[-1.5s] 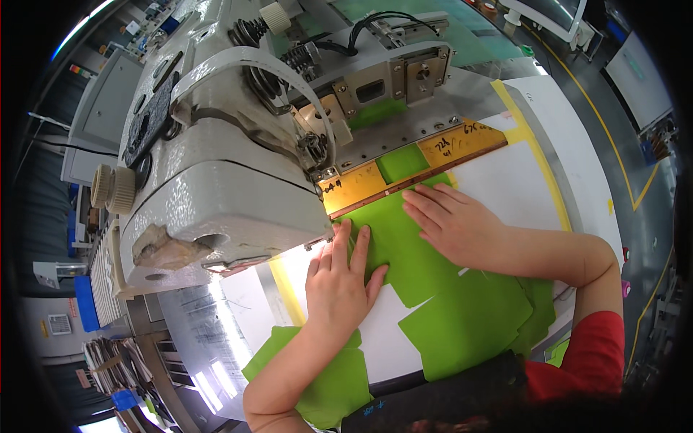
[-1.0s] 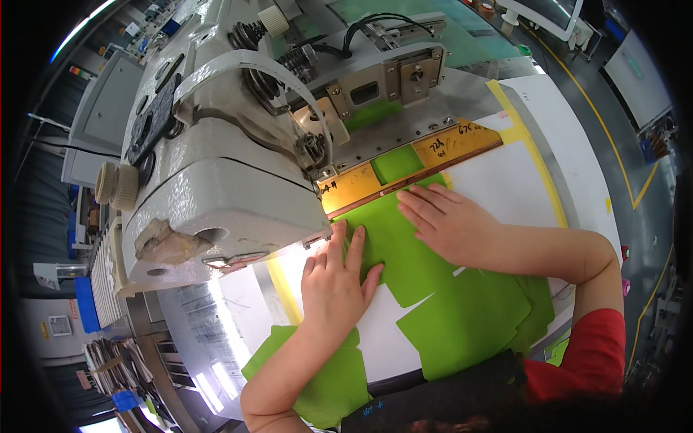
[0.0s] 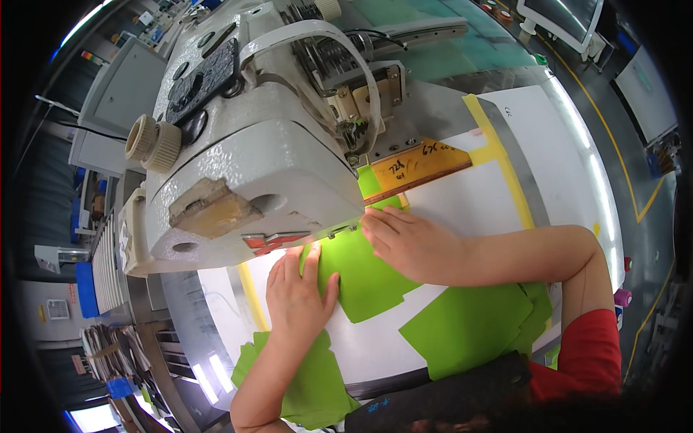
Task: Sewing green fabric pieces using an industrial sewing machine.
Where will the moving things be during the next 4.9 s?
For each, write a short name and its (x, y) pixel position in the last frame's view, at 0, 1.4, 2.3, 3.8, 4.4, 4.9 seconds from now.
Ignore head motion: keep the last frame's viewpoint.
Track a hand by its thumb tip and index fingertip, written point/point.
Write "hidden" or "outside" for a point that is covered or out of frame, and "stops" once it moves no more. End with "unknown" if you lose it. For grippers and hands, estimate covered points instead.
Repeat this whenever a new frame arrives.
green fabric panel with white backing: (362, 265) (356, 261) (355, 258) (352, 260) (347, 260) (354, 254)
green fabric piece with slit: (306, 381) (306, 381) (306, 381) (306, 381) (306, 381) (318, 338)
left hand: (331, 276)/(315, 246) (393, 260)/(382, 222) (396, 258)/(386, 220) (390, 260)/(383, 221) (315, 345)/(297, 311) (293, 344)/(258, 320)
right hand: (383, 252)/(371, 227) (410, 230)/(400, 212) (407, 209)/(398, 201) (412, 235)/(401, 220) (396, 290)/(373, 274) (391, 266)/(377, 262)

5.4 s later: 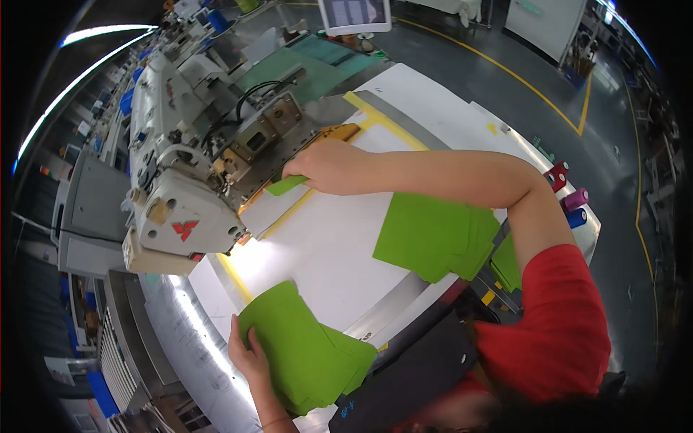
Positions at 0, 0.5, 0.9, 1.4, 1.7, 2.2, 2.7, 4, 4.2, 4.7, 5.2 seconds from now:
green fabric panel with white backing: (276, 201) (609, 144) (616, 255) (562, 279) (572, 267) stops
green fabric piece with slit: (287, 336) (278, 313) (303, 280) (304, 277) (309, 286) (301, 292) (283, 233) (290, 177) stops
left hand: (247, 327)/(230, 313) (286, 270)/(283, 252) (328, 241)/(331, 225) (323, 243)/(327, 230) (277, 284)/(277, 275) (278, 270)/(279, 266) (244, 268)/(238, 266) (316, 246)/(286, 216) unknown
right hand: (308, 184)/(295, 178) (625, 122)/(624, 103) (636, 240)/(640, 226) (566, 281)/(565, 277) (584, 209)/(583, 213) (324, 265)/(308, 272) (313, 203)/(311, 198) (331, 222)/(318, 193) (336, 224)/(317, 193) (333, 229)/(319, 199) (335, 229)/(321, 199)

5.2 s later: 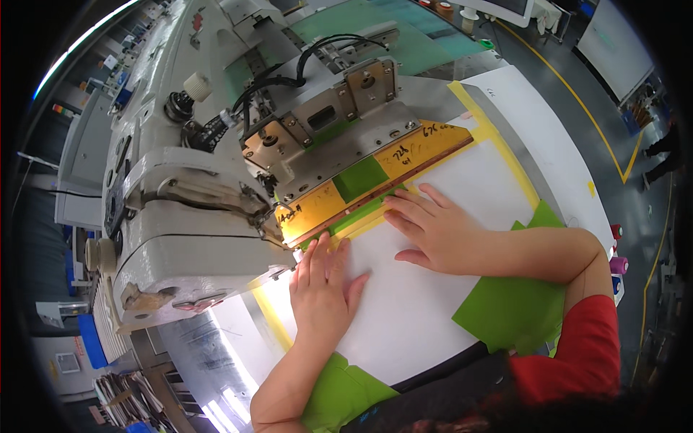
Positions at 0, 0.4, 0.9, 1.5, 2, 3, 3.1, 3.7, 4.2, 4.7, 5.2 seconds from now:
green notched fabric panel: (501, 309) (501, 309) (501, 309) (501, 309) (501, 309) (493, 314) (484, 316) (387, 269) (386, 268) stops
stack of green slit fabric pieces: (341, 394) (341, 394) (341, 394) (341, 394) (328, 393) (301, 389) stops
left hand: (362, 276)/(341, 241) (367, 276)/(344, 241) (359, 278)/(333, 246) (365, 277)/(336, 243) (351, 271)/(330, 240) (285, 365)/(272, 361) (279, 362)/(267, 358) (349, 298)/(335, 272) (358, 284)/(332, 250) (360, 283)/(329, 247) (357, 282)/(325, 249)
right hand: (400, 258)/(392, 216) (401, 257)/(394, 214) (401, 258)/(393, 214) (404, 254)/(393, 212) (369, 257)/(366, 211) (475, 268)/(472, 260) (470, 266)/(467, 259) (362, 223)/(362, 213) (355, 222)/(356, 214) (367, 212)/(372, 196) (354, 261)/(333, 243)

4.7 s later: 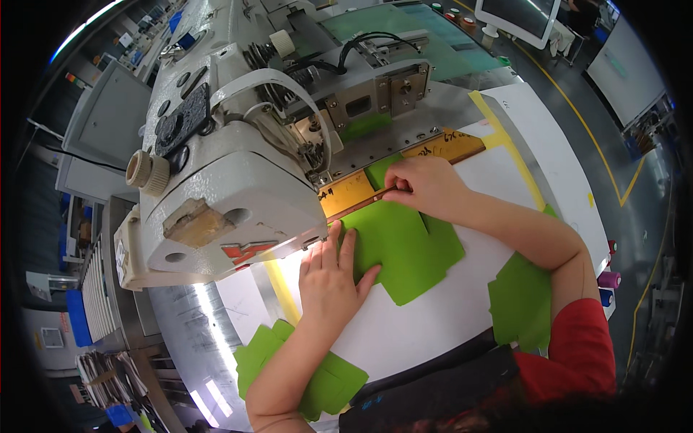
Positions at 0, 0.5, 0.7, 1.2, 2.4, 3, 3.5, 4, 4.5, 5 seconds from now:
green notched fabric panel: (403, 247) (402, 247) (397, 247) (398, 245) (397, 243) (398, 246) (395, 252) (391, 249) stops
left hand: (374, 267)/(349, 230) (372, 266)/(346, 231) (369, 269)/(345, 232) (367, 268)/(349, 229) (368, 268)/(362, 226) (368, 265)/(365, 224) (374, 260)/(371, 221) (365, 275)/(348, 235) stops
right hand: (387, 200)/(393, 186) (371, 245)/(352, 227) (397, 244)/(383, 214) (401, 258)/(391, 215) (403, 252)/(396, 206) (399, 244)/(394, 214) (401, 239)/(378, 213) (405, 239)/(384, 211) (409, 240)/(395, 211) (411, 242)/(398, 211)

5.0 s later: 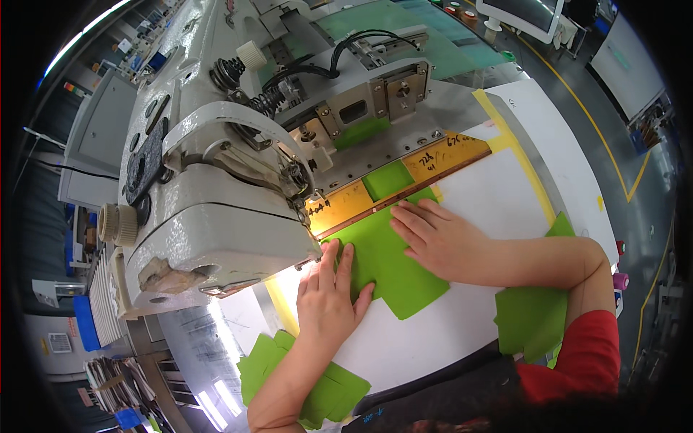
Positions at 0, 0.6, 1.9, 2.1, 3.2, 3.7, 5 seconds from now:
left hand: (365, 287)/(347, 247) (368, 285)/(350, 246) (362, 284)/(346, 246) (360, 282)/(344, 246) (357, 266)/(340, 239) (418, 251)/(409, 215) (424, 252)/(409, 214)
right hand: (413, 252)/(400, 220) (413, 253)/(401, 219) (412, 250)/(396, 219) (410, 251)/(394, 219) (424, 240)/(413, 212) (424, 226)/(413, 202) (432, 217)/(425, 205)

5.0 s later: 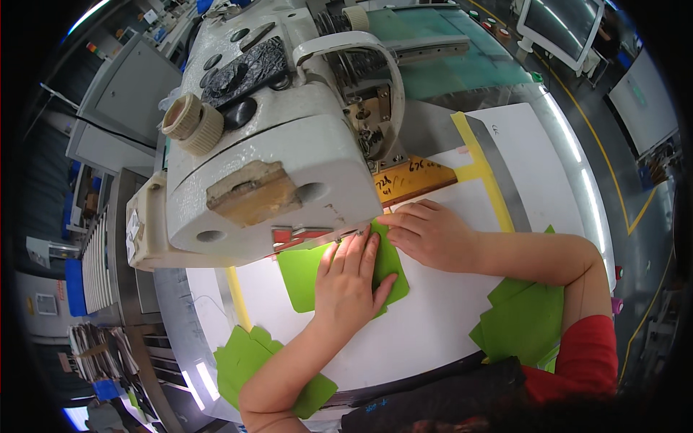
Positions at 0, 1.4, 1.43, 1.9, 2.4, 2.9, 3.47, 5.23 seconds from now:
green fabric piece with slit: hidden hidden hidden hidden (353, 187) (325, 257) (377, 315) hidden
green notched fabric panel: (342, 273) (333, 272) (335, 270) (338, 249) (335, 242) (339, 338) (357, 392) hidden
stack of green notched fabric panels: (520, 313) (520, 313) (520, 313) (526, 322) (536, 306) (536, 306) (536, 306) (388, 357)
left hand: (387, 275)/(372, 236) (370, 273)/(362, 238) (368, 273)/(362, 241) (485, 340)/(493, 301) (408, 332)/(419, 304) (359, 280)/(378, 239) (364, 325)/(394, 262) (359, 336)/(365, 317)
right hand: (396, 241)/(388, 228) (390, 255)/(387, 248) (389, 261)/(386, 253) (358, 288)/(351, 280) (363, 266)/(353, 255) (383, 361)/(355, 352) (418, 409)/(393, 402) (545, 363)/(537, 352)

